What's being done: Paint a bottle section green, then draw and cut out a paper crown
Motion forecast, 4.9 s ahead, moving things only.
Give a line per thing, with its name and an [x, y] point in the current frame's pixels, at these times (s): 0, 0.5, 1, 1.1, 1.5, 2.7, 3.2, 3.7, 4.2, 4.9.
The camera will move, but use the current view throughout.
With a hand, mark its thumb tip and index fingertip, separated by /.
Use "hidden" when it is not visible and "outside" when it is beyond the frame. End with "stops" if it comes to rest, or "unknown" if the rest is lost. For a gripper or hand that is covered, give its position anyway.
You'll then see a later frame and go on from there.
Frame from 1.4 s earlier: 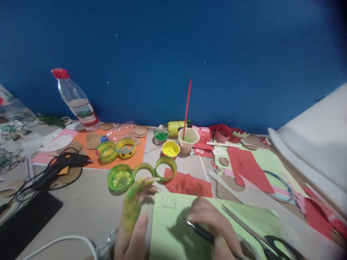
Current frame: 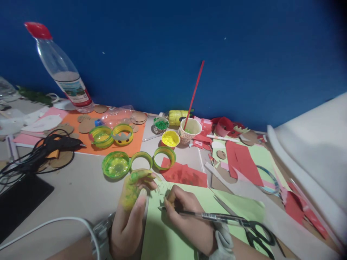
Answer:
black and clear pen: [205, 216] [205, 218] [203, 215] [203, 215] [203, 214] [201, 212] [199, 213] [199, 212] [200, 210] [202, 211]
left hand: [141, 186]/[151, 182] [144, 187]/[153, 183] [144, 189]/[153, 181] [145, 189]/[153, 183] [150, 182]/[154, 176] [148, 186]/[152, 183] [148, 183]/[154, 182] [149, 182]/[155, 180] [151, 184]/[155, 180] [152, 183]/[157, 183]

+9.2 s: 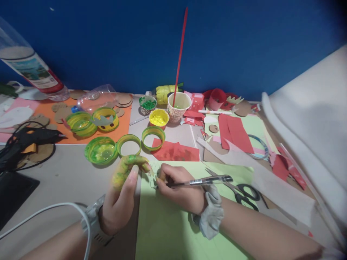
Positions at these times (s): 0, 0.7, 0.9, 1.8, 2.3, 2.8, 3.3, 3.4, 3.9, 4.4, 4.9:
black and clear pen: [193, 183] [196, 182] [195, 182] [198, 183] [195, 182] [196, 180] [197, 180] [196, 180] [198, 180] [194, 172] [203, 177]
left hand: [139, 164]/[145, 165] [139, 163]/[148, 168] [138, 163]/[147, 168] [137, 165]/[149, 169] [137, 165]/[148, 167] [137, 165]/[149, 165] [138, 165]/[151, 163] [138, 165]/[151, 163] [138, 166]/[151, 164] [138, 165]/[149, 172] [138, 164]/[149, 172]
right hand: [159, 180]/[167, 183] [161, 179]/[168, 183] [160, 180]/[167, 184] [160, 177]/[169, 183] [155, 176]/[164, 181] [157, 174]/[166, 180] [159, 174]/[167, 180] [159, 174]/[167, 180] [160, 175]/[168, 181] [158, 175]/[169, 180] [165, 173]/[175, 177]

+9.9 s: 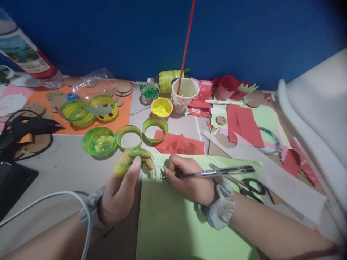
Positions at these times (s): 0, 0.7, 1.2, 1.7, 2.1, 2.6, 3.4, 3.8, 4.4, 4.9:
black and clear pen: [207, 173] [206, 171] [205, 170] [205, 170] [205, 168] [206, 169] [212, 170] [209, 165] [209, 168] [211, 168]
right hand: [167, 169]/[175, 175] [167, 170]/[175, 176] [166, 170]/[175, 175] [167, 171]/[175, 176] [168, 169]/[176, 174] [167, 170]/[176, 175] [170, 164]/[179, 169] [170, 166]/[178, 171] [168, 169]/[177, 175] [170, 166]/[179, 171]

